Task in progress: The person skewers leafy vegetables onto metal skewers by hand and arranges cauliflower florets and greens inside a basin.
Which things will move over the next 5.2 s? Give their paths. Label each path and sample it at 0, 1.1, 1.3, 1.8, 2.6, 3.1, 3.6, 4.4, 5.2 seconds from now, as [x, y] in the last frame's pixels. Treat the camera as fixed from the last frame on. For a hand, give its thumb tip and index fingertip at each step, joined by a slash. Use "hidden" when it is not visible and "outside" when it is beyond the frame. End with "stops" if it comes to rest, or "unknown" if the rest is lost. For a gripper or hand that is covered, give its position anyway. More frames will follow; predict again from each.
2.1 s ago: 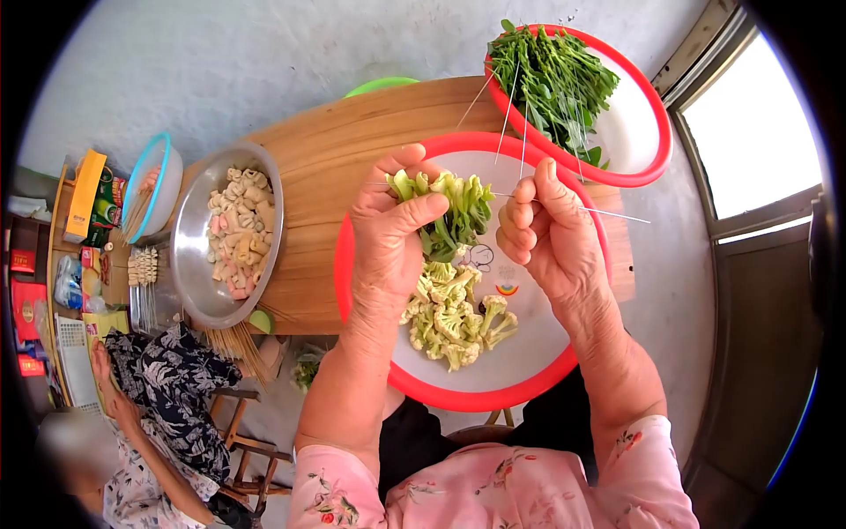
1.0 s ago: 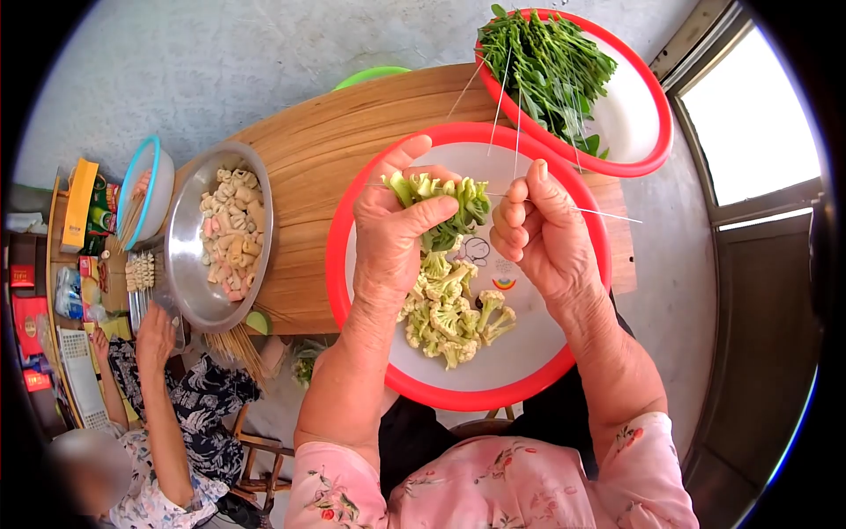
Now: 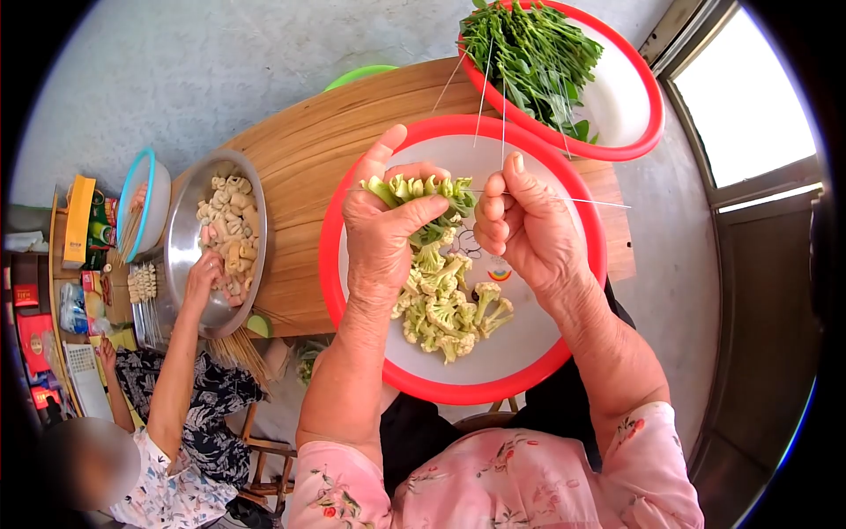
skewer of leafy greens: [428, 205] [408, 200] [417, 204] [454, 176] [630, 110] [591, 70] [569, 65] [568, 84] [568, 84]
left hand: [443, 202]/[400, 134] [416, 190]/[370, 128] [413, 194]/[370, 131] [420, 183]/[384, 129] [404, 179]/[402, 160] [405, 179]/[403, 160] [396, 178]/[395, 161] [331, 206]/[329, 189] [295, 377]/[297, 371]
right hand: [522, 155]/[497, 186] [504, 206]/[493, 215] [542, 191]/[545, 164] [582, 217]/[568, 224] [623, 145]/[614, 141] [593, 122]/[590, 118] [570, 140]/[578, 131] [520, 221]/[522, 210] [477, 347]/[471, 330]

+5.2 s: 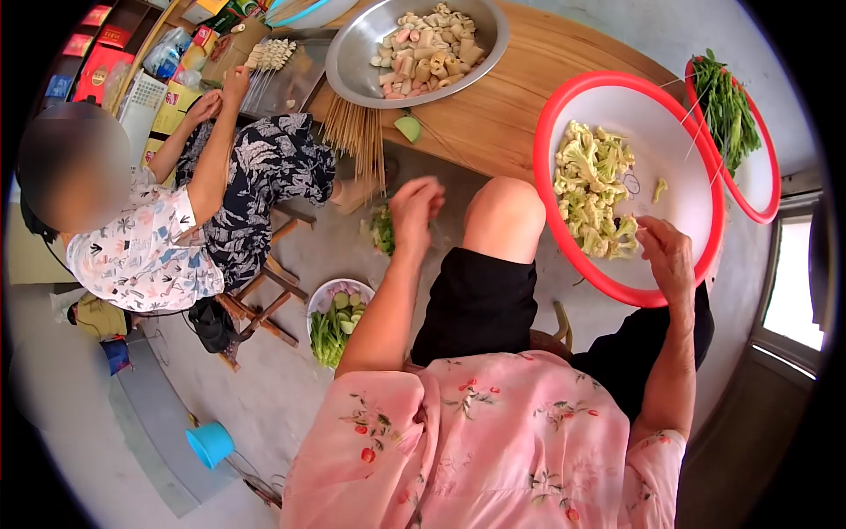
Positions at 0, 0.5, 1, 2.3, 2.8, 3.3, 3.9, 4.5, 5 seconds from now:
thin metal skewer: hidden [383, 168] [388, 183] [632, 303] [769, 211] [747, 199] [736, 178] [733, 163] [732, 167]
left hand: [433, 183]/[433, 181] [384, 195]/[385, 201] [390, 204]/[390, 208] [600, 356]/[598, 363] [651, 155]/[643, 159] [621, 159]/[625, 156] [622, 169]/[613, 153] [646, 89]/[650, 89] [649, 87]/[654, 90]
right hand: [642, 235]/[642, 222] [632, 237]/[630, 225] [640, 240]/[640, 229] [647, 232]/[676, 200] [782, 190]/[754, 174] [745, 156]/[718, 148] [732, 141]/[712, 136] [740, 140]/[712, 134] [732, 137]/[705, 136]

